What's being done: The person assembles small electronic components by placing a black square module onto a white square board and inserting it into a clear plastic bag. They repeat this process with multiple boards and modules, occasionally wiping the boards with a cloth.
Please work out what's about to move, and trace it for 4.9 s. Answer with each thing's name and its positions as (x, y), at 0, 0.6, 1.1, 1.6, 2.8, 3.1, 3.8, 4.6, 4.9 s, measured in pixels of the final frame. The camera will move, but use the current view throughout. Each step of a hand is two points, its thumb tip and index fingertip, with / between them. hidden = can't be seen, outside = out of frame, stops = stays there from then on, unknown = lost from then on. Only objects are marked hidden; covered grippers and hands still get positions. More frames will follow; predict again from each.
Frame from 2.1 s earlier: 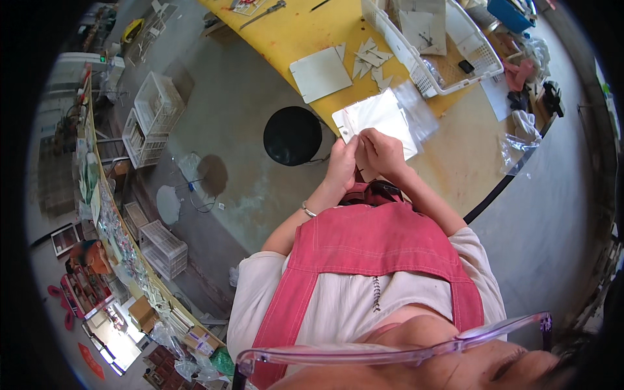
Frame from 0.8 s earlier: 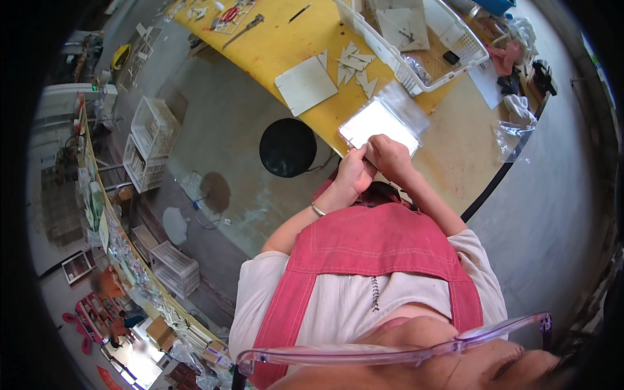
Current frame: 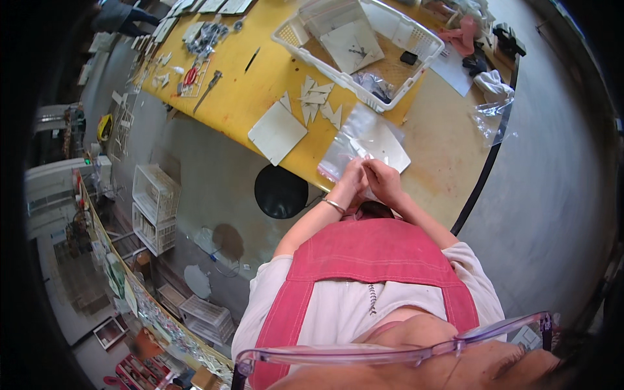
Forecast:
white square board: (384, 151) (383, 140) (388, 137) (383, 146) (380, 143) (380, 145) (380, 152) (337, 208) (327, 206)
clear zip bag: (369, 146) (372, 148) (380, 146) (364, 159) (371, 156) (374, 155) (373, 157) (338, 196) (324, 198)
small packet of clock hands: hidden (374, 87) (385, 89) (343, 121) (372, 137) (377, 137) (376, 141) hidden hidden
small white triangular pieces: (334, 116) (334, 116) (334, 116) (334, 116) (334, 116) (331, 110) (364, 163) hidden hidden
left hand: (364, 157)/(367, 157) (375, 77)/(377, 76) (382, 85)/(381, 82) (329, 126)/(328, 119) (336, 126)/(321, 118) (339, 118)/(325, 109) (369, 165)/(368, 160) (311, 193)/(314, 194) (289, 194)/(292, 191)
right hand: (365, 169)/(364, 165) (380, 168)/(379, 162) (387, 166)/(386, 161) (375, 165)/(375, 162) (387, 164)/(386, 158) (387, 165)/(387, 159) (381, 165)/(380, 160) (382, 183)/(377, 181) (371, 180)/(370, 180)

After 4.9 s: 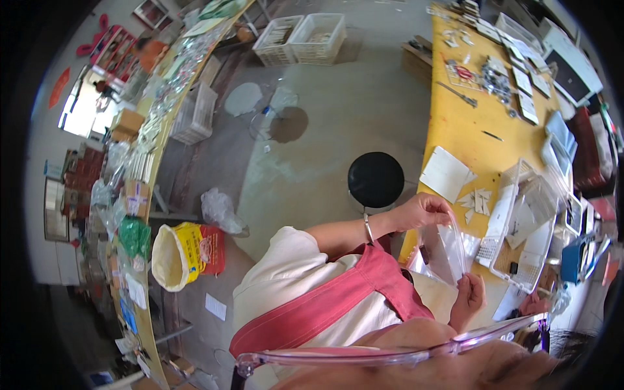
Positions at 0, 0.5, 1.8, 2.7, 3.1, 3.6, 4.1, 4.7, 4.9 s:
white square board: (439, 253) (452, 249) (466, 258) (558, 251) (541, 234) (540, 236) (534, 235) (531, 228) (519, 238)
clear zip bag: (446, 250) (460, 250) (474, 264) (566, 255) (547, 234) (545, 234) (541, 234) (536, 228) (526, 239)
small packet of clock hands: hidden hidden hidden hidden hidden hidden hidden (538, 240) (522, 247)
left hand: (449, 222)/(450, 223) (461, 217)/(462, 217) (475, 228)/(475, 228) (565, 228)/(565, 230) (568, 220)/(566, 223) (556, 227)/(555, 230) (512, 202)/(507, 195) (522, 204)/(519, 206) (525, 201)/(522, 200)
right hand: (464, 280)/(464, 279) (463, 289)/(467, 289) (451, 290)/(452, 294) (520, 303)/(513, 310) (526, 246)/(543, 250) (517, 229)/(533, 246) (513, 237)/(524, 250) (515, 235)/(521, 235) (513, 256)/(513, 256)

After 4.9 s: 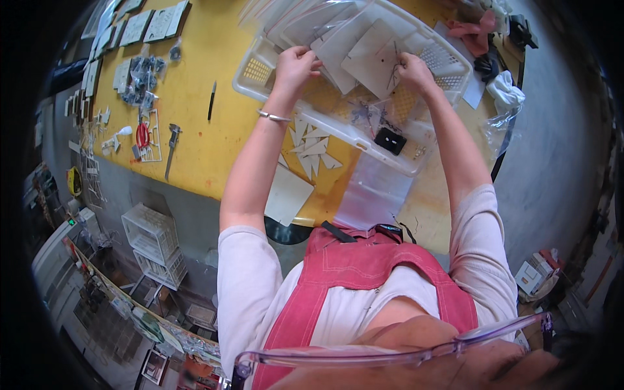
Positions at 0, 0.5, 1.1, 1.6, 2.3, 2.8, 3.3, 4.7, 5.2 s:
black square module: (417, 73) (411, 75) (404, 78) (419, 194) (415, 205) stops
white square board: (287, 194) (287, 194) (287, 194) (287, 194) (276, 203) (274, 217) (365, 295) (454, 168) (488, 184)
white cloth: (505, 91) (505, 91) (505, 91) (505, 91) (505, 91) (505, 91) (505, 91) (502, 88) (507, 126)
left hand: (313, 51)/(312, 50) (257, 143)/(254, 129) (277, 188)/(274, 179) (284, 203)/(271, 207) (285, 198)/(270, 203) (279, 204)/(274, 202) (338, 259)/(336, 248) (367, 202)/(358, 177) (423, 206)/(418, 192)
right hand: (400, 67)/(399, 60) (412, 73)/(412, 59) (411, 81)/(413, 74) (422, 198)/(424, 194) (364, 198)/(358, 184) (310, 197)/(306, 174) (315, 241)/(305, 217) (489, 95)/(498, 84) (497, 130)/(505, 127)

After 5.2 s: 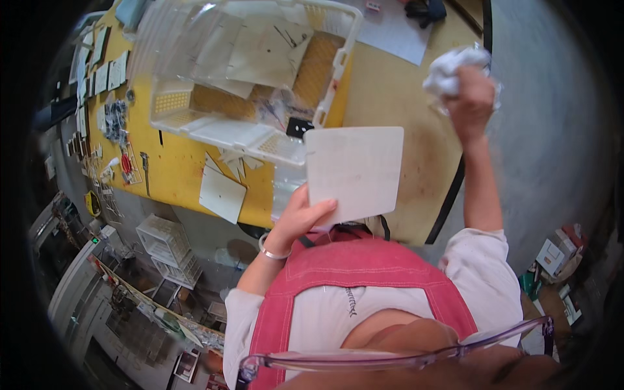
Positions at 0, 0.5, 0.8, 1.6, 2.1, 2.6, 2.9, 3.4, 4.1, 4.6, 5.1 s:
white square board: (354, 174) (378, 180) (390, 186) (397, 207) (394, 207) (399, 203) (396, 206) (382, 208) (363, 246) (293, 244) (305, 231)
white cloth: (456, 76) (431, 138) (429, 162) (408, 184) (400, 196) (417, 219) (429, 201) (444, 192) stops
left hand: (334, 201)/(335, 183) (362, 193)/(362, 176) (378, 202)/(373, 187) (384, 208)/(383, 200) (381, 207)/(382, 196) (383, 207)/(381, 196) (381, 213)/(378, 200) (365, 246)/(359, 232) (357, 266)/(363, 251) (291, 262)/(289, 249) (289, 261)/(296, 250)
right hand: (451, 87)/(458, 80) (420, 134)/(426, 122) (421, 164)/(423, 156) (395, 182)/(395, 173) (386, 195)/(384, 187) (418, 214)/(418, 208) (428, 197)/(429, 187) (388, 215)/(419, 173) (369, 241)/(384, 207) (364, 179)/(368, 163) (325, 228)/(316, 217)

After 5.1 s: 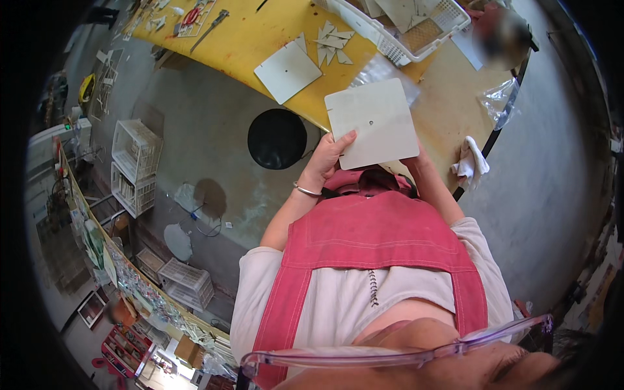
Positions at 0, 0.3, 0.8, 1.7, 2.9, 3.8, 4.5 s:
white square board: (371, 123) (367, 119) (350, 139) (305, 158) (337, 141) (339, 140) (344, 130)
clear zip bag: (385, 76) (385, 76) (385, 76) (375, 102) (376, 99) (377, 100) (379, 93)
left hand: (353, 133)/(361, 131) (351, 130)/(357, 126) (335, 144)/(341, 137) (297, 165)/(298, 157) (330, 144)/(329, 137) (331, 144)/(330, 137) (344, 135)/(342, 128)
right hand: (397, 123)/(387, 115) (404, 109)/(385, 110) (370, 129)/(359, 133) (366, 130)/(368, 131) (370, 140)/(372, 140) (382, 148)/(383, 147) (368, 129)/(372, 119)

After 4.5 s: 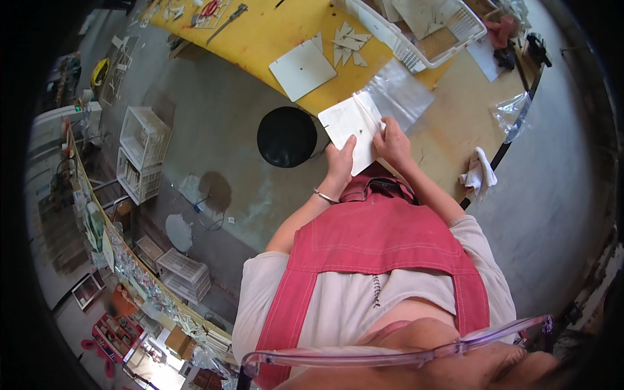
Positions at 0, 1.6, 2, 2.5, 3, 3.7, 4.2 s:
white square board: (355, 132) (374, 115) (381, 121) (375, 126) (375, 128) (353, 85) (362, 91)
clear zip bag: (392, 97) (373, 90) (375, 92) (384, 87) (383, 89) (377, 75) (384, 86)
left hand: (355, 137)/(353, 130) (364, 139)/(360, 119) (361, 138)/(369, 117) (366, 139)/(374, 120) (364, 138)/(374, 120) (355, 106)/(355, 96) (352, 114)/(356, 105)
right hand: (379, 132)/(384, 123) (380, 111)/(380, 112) (405, 113)/(403, 105) (410, 118)/(406, 116) (393, 103)/(398, 104) (368, 104)/(372, 95) (372, 115)/(374, 111)

